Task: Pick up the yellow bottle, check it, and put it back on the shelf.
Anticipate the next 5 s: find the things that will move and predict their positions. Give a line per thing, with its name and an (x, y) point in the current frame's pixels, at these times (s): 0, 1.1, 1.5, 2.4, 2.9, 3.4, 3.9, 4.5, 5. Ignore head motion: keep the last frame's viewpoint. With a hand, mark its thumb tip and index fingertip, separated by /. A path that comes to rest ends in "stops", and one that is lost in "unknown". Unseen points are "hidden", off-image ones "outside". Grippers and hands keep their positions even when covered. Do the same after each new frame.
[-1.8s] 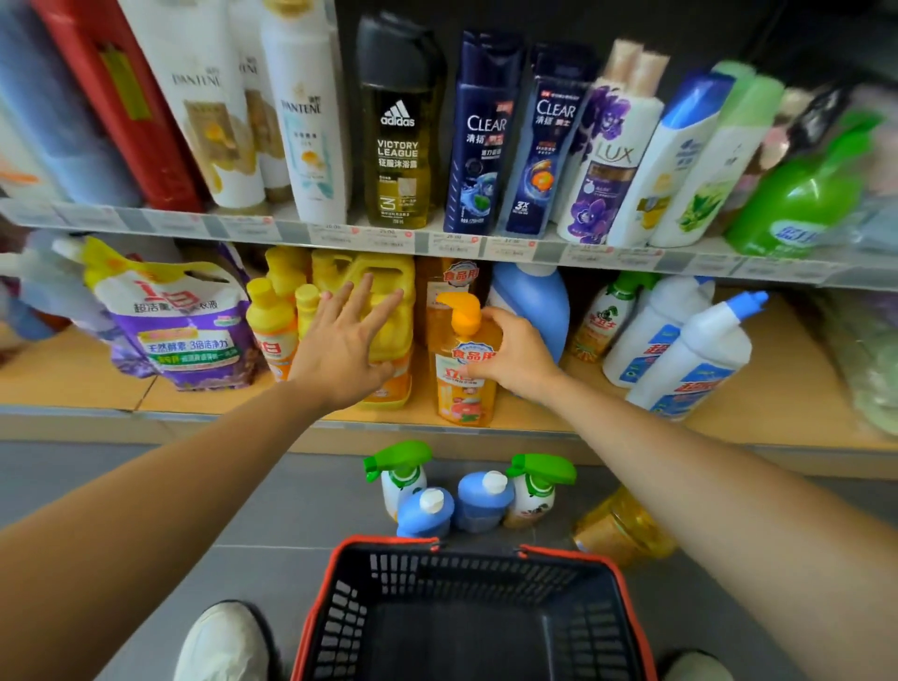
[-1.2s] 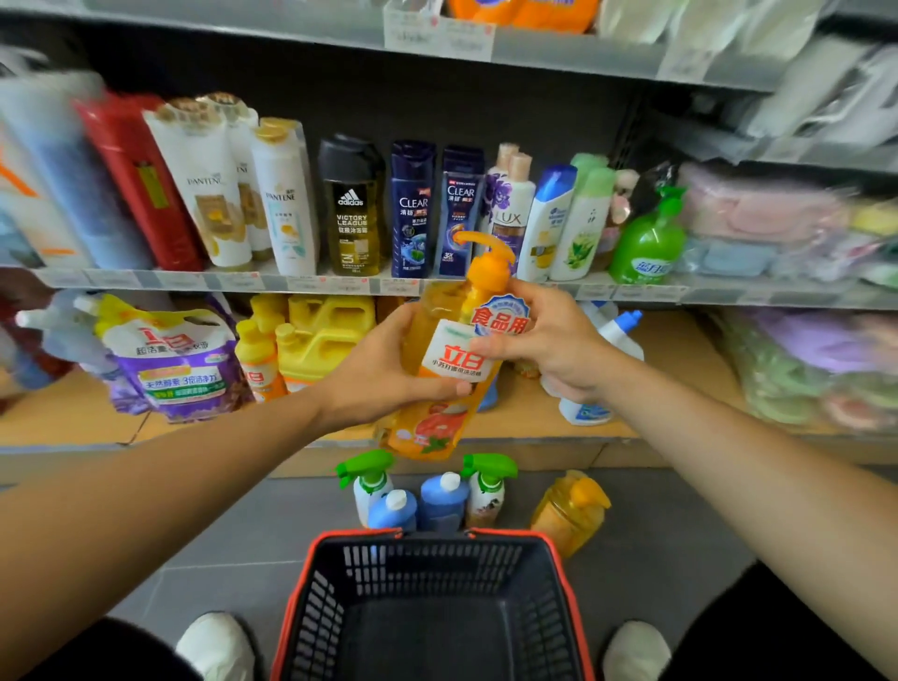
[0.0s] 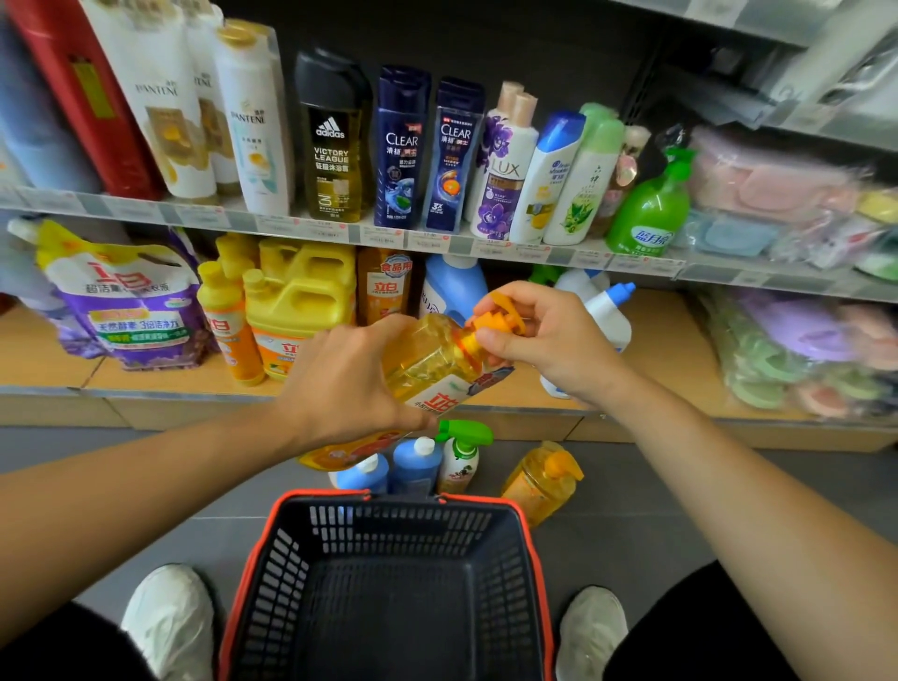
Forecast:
orange pump bottle of dish soap: (410, 388) (400, 427) (406, 394) (412, 403) (405, 364) (413, 306) (434, 347) (430, 348) (424, 349)
left hand: (448, 422)/(415, 315) (434, 441)/(439, 378) (455, 424)/(415, 334) (450, 435)/(412, 348) (438, 377)/(412, 321) (410, 303)/(403, 284) (418, 380)/(413, 312) (436, 401)/(422, 308) (429, 396)/(413, 307)
right hand: (477, 336)/(477, 316) (480, 331)/(478, 294) (486, 313)/(485, 282) (498, 333)/(490, 323) (469, 389)/(469, 341) (433, 398)/(449, 337) (465, 372)/(491, 299) (466, 356)/(475, 281) (492, 345)/(503, 334)

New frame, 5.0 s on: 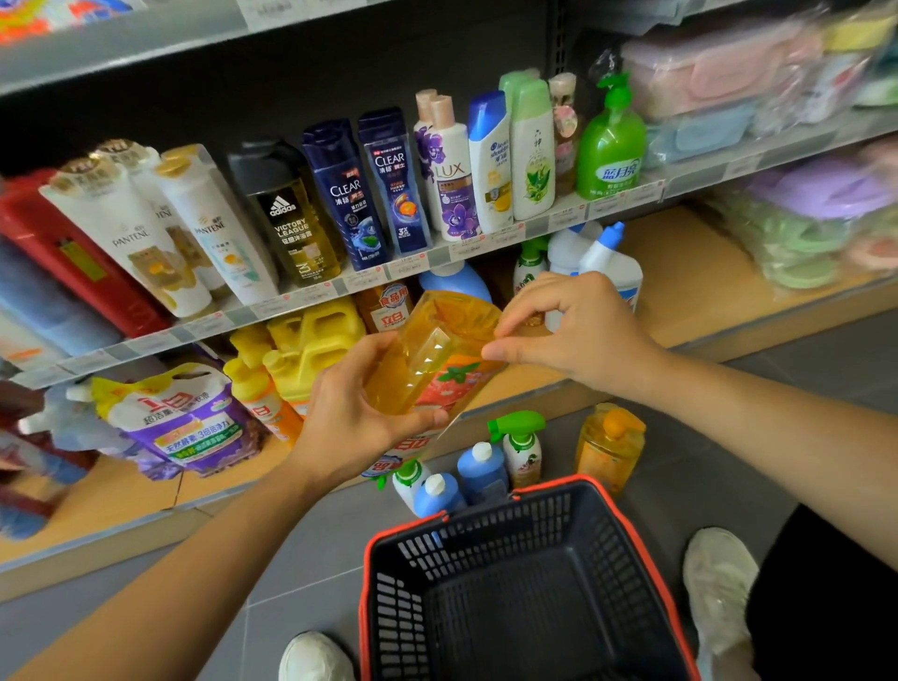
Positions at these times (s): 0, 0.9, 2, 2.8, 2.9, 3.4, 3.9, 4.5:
orange pump bottle of dish soap: (428, 372) (392, 353) (462, 353) (488, 345) (487, 344) (485, 345) (482, 344) (464, 345)
orange pump bottle of dish soap: (384, 306) (384, 306) (384, 306) (392, 306) (392, 307) (398, 306) (406, 317) (415, 329)
left hand: (449, 413)/(407, 336) (400, 344)/(375, 329) (400, 384)/(407, 385) (417, 346)/(422, 321) (415, 350)/(419, 329) (420, 348)/(426, 316) (403, 352)/(420, 326) (394, 339)/(413, 326)
right hand: (485, 346)/(494, 330) (454, 445)/(443, 403) (450, 270)/(460, 301) (490, 291)/(487, 307) (487, 291)/(484, 307) (482, 292)/(477, 307) (486, 361)/(508, 324) (469, 359)/(488, 334)

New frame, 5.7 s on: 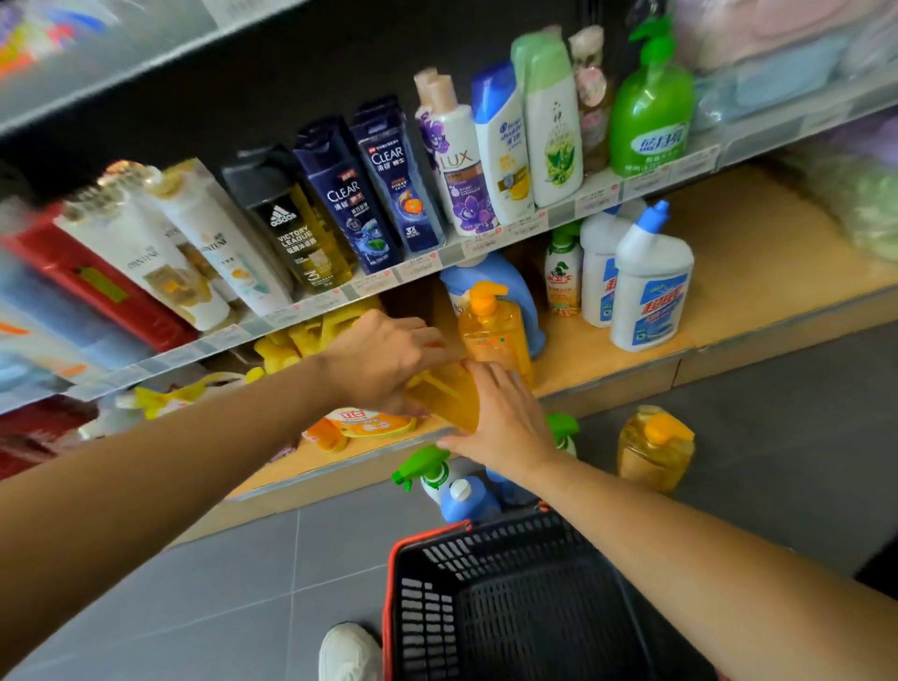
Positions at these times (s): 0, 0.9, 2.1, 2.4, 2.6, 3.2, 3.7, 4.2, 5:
orange pump bottle of dish soap: (438, 389) (457, 454) (463, 462) (468, 452) (473, 448) (471, 498) (477, 513) (474, 532) (495, 425)
left hand: (436, 411)/(462, 348) (367, 369)/(389, 356) (433, 492)/(449, 463) (448, 461)/(447, 445) (454, 447)/(451, 434) (377, 381)/(381, 335) (363, 380)/(373, 337) (404, 384)/(412, 333) (491, 512)/(489, 453)
right hand: (436, 441)/(465, 366) (484, 498)/(476, 425) (466, 511)/(446, 405) (462, 503)/(449, 397) (464, 503)/(451, 398) (470, 447)/(462, 389) (460, 436)/(447, 396) (450, 443)/(434, 409) (497, 355)/(494, 333)

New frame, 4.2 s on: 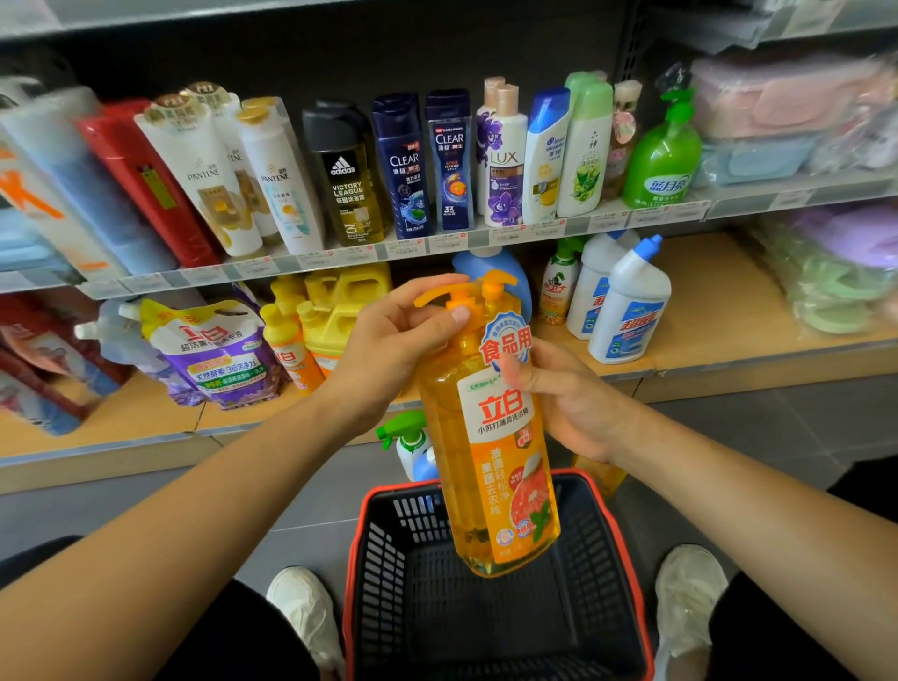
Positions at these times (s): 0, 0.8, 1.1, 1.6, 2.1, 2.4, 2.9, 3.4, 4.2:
orange pump bottle of dish soap: (488, 442) (511, 370) (523, 348) (477, 358) (503, 373) (507, 363) (480, 363) (489, 377) (523, 330)
left hand: (461, 311)/(466, 278) (495, 439)/(494, 399) (511, 448)/(491, 406) (475, 357)/(442, 331) (512, 386)/(502, 307) (489, 372)/(503, 326) (499, 355)/(456, 315) (435, 327)/(451, 299) (510, 428)/(515, 409)
right hand: (496, 357)/(466, 347) (533, 306)/(525, 296) (556, 274)/(544, 282) (502, 371)/(522, 323) (495, 415)/(488, 347) (494, 394)/(503, 326) (485, 411)/(489, 328) (489, 406)/(493, 331) (535, 309)/(542, 271)

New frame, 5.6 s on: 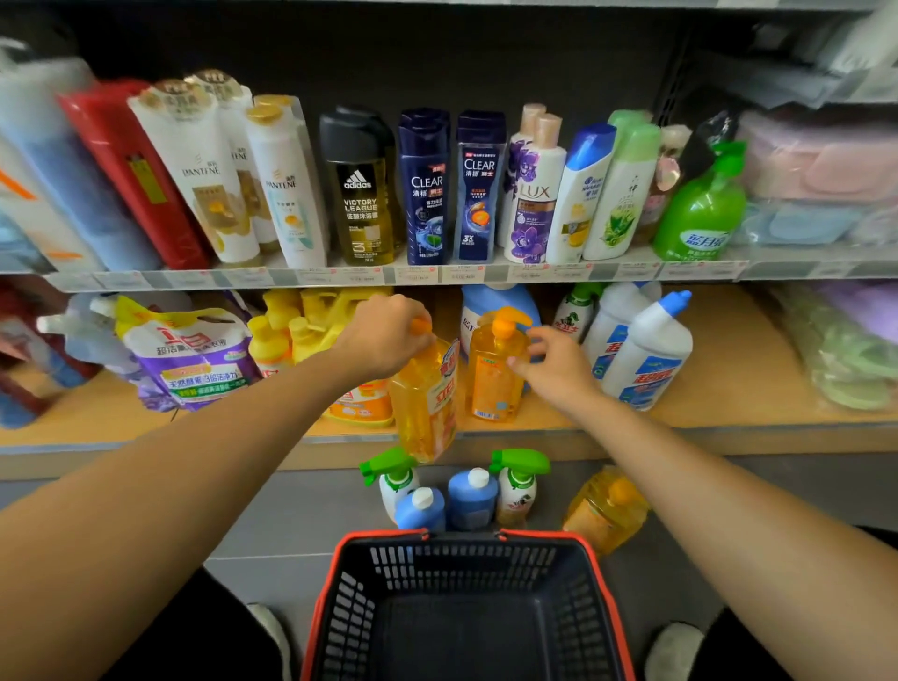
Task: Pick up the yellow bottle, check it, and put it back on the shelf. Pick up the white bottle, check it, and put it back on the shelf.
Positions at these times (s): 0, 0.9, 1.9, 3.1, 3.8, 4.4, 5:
orange pump bottle of dish soap: (497, 368) (501, 369) (476, 368) (440, 346) stops
orange pump bottle of dish soap: (424, 393) (452, 362) (445, 338) (437, 311) stops
orange pump bottle of dish soap: (606, 511) (606, 511) (606, 511) (606, 511) (607, 507) (564, 383) (487, 374)
left hand: (432, 331)/(426, 319) (436, 373)/(416, 333) (449, 389)/(424, 363) (451, 412)/(429, 379) (503, 494)/(509, 478) (542, 440)/(517, 397) (474, 389)/(459, 363)
right hand: (506, 358)/(524, 332) (503, 329)/(502, 308) (485, 326)/(495, 322) (462, 372)/(468, 341) (615, 507)/(619, 489) (570, 334)/(580, 332) (477, 340)/(482, 320)

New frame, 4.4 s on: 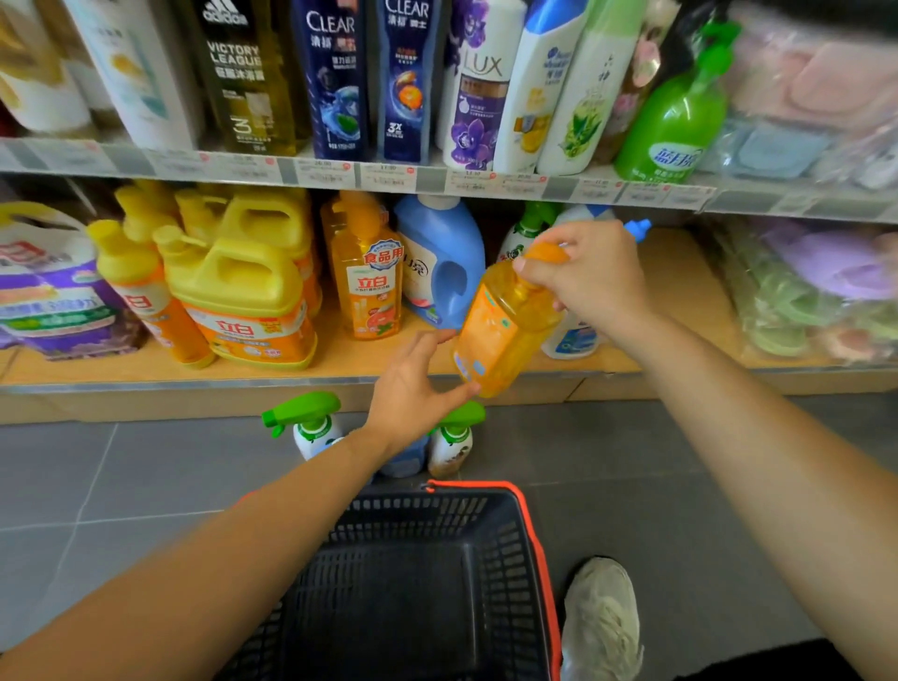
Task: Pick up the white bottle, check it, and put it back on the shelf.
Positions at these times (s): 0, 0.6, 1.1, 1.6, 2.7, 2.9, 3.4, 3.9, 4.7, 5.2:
orange pump bottle of dish soap: (505, 320) (417, 308) (414, 300) (391, 303) (355, 296) stops
small blue bottle with white cap: (342, 463) (342, 463) (342, 463) (342, 463) (342, 463) (342, 463) (342, 463) (344, 465) (364, 375) (424, 323)
small blue bottle with white cap: (404, 458) (404, 458) (404, 458) (404, 458) (404, 458) (404, 458) (404, 458) (399, 448) (455, 305) (480, 323)
left hand: (477, 385)/(452, 336) (403, 327)/(388, 296) (413, 324)/(391, 291) (387, 330)/(350, 291) (341, 313)/(327, 327) (376, 348)/(368, 350) (356, 452)/(367, 426) (334, 457)/(354, 445) (352, 339)/(352, 313) (433, 293)/(423, 280)
right hand: (516, 260)/(528, 258) (406, 266)/(414, 243) (431, 310)/(440, 283) (409, 307)/(427, 274) (468, 272)/(482, 260) (478, 269)/(485, 250) (411, 425)/(410, 397) (407, 437)/(401, 421) (466, 252)/(495, 269) (479, 301)/(495, 272)

